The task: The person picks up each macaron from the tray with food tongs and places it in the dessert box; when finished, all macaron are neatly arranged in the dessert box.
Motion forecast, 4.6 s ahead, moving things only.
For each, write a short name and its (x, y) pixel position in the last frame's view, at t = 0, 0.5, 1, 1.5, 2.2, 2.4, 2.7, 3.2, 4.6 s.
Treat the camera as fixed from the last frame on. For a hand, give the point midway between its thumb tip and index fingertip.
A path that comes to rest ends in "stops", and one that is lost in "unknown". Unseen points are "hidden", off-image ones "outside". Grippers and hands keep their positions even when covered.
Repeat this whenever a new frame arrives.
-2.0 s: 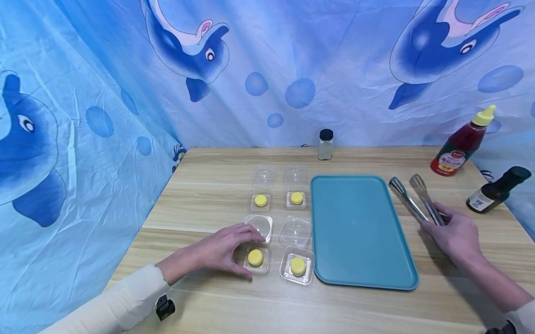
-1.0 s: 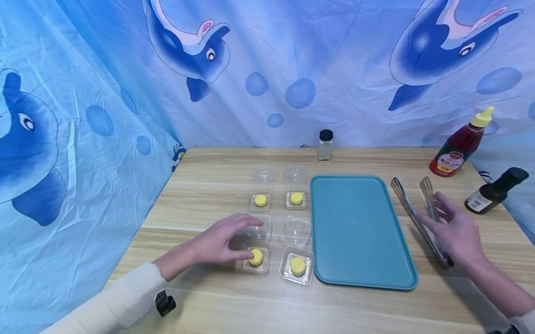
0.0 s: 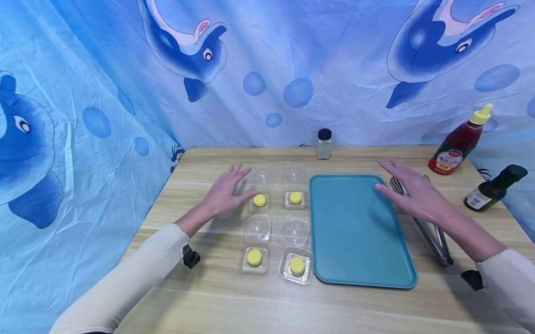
left hand: (247, 180) (243, 173) (239, 172) (234, 172) (266, 168) (275, 169) (283, 171) (285, 166) (282, 177)

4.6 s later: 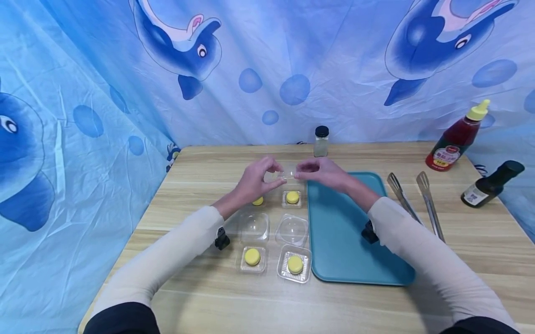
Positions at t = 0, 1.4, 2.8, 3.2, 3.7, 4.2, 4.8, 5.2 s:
clear plastic dessert box lid: (288, 173) (292, 194) stops
left hand: (279, 176) (283, 195) (246, 165) (249, 171) (248, 168) (247, 166) (243, 172) (242, 180)
right hand: (292, 171) (292, 196) (272, 173) (265, 173) (264, 165) (263, 164) (260, 174) (251, 179)

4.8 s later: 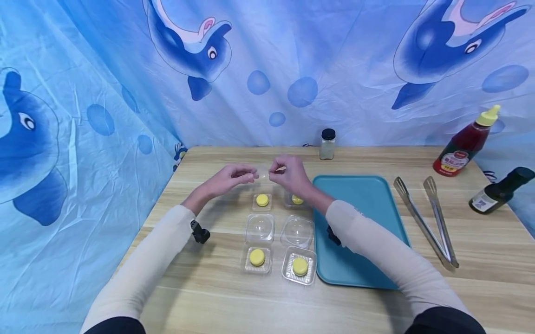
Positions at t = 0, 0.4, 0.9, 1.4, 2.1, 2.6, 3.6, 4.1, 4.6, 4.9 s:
clear plastic dessert box lid: (262, 175) (261, 183) (261, 193) (262, 197) stops
left hand: (249, 173) (249, 180) (251, 193) (251, 198) (251, 193) (264, 191) (286, 228) (289, 228) (289, 226) (288, 223)
right hand: (266, 174) (258, 180) (260, 192) (259, 198) (264, 191) (285, 194) (299, 234) (298, 233) (297, 228) (299, 226)

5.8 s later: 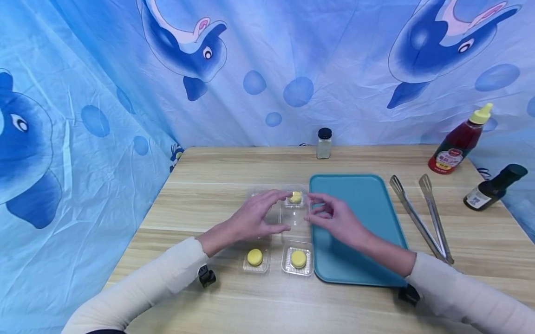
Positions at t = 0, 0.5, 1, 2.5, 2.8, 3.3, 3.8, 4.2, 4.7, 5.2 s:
clear plastic dessert box lid: (295, 215) (299, 213) (296, 210) (297, 252) (298, 256) stops
left hand: (286, 213) (288, 209) (282, 209) (289, 253) (289, 260) (290, 263) (290, 259) (272, 223) (242, 218) (239, 226)
right hand: (302, 208) (308, 211) (303, 207) (300, 252) (300, 260) (299, 262) (300, 256) (291, 232) (269, 223) (263, 227)

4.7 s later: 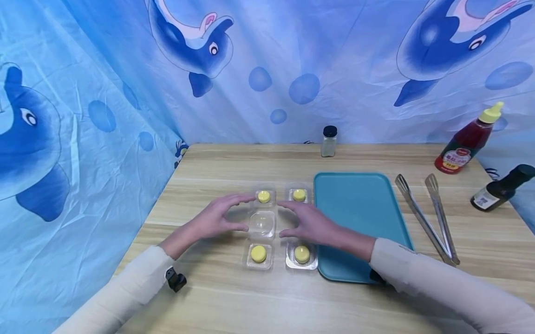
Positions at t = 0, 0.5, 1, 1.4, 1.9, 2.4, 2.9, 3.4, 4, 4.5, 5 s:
clear plastic dessert box lid: (262, 224) (261, 224) (260, 221) (261, 215) (261, 209) (266, 206) (263, 203) (261, 209) (263, 216) (260, 230) (260, 250)
left hand: (247, 215) (243, 223) (244, 222) (247, 213) (251, 210) (252, 204) (247, 203) (252, 208) (257, 217) (253, 234) (249, 253)
right hand: (273, 220) (267, 224) (265, 223) (264, 217) (268, 205) (273, 203) (268, 199) (266, 209) (266, 218) (262, 233) (259, 252)

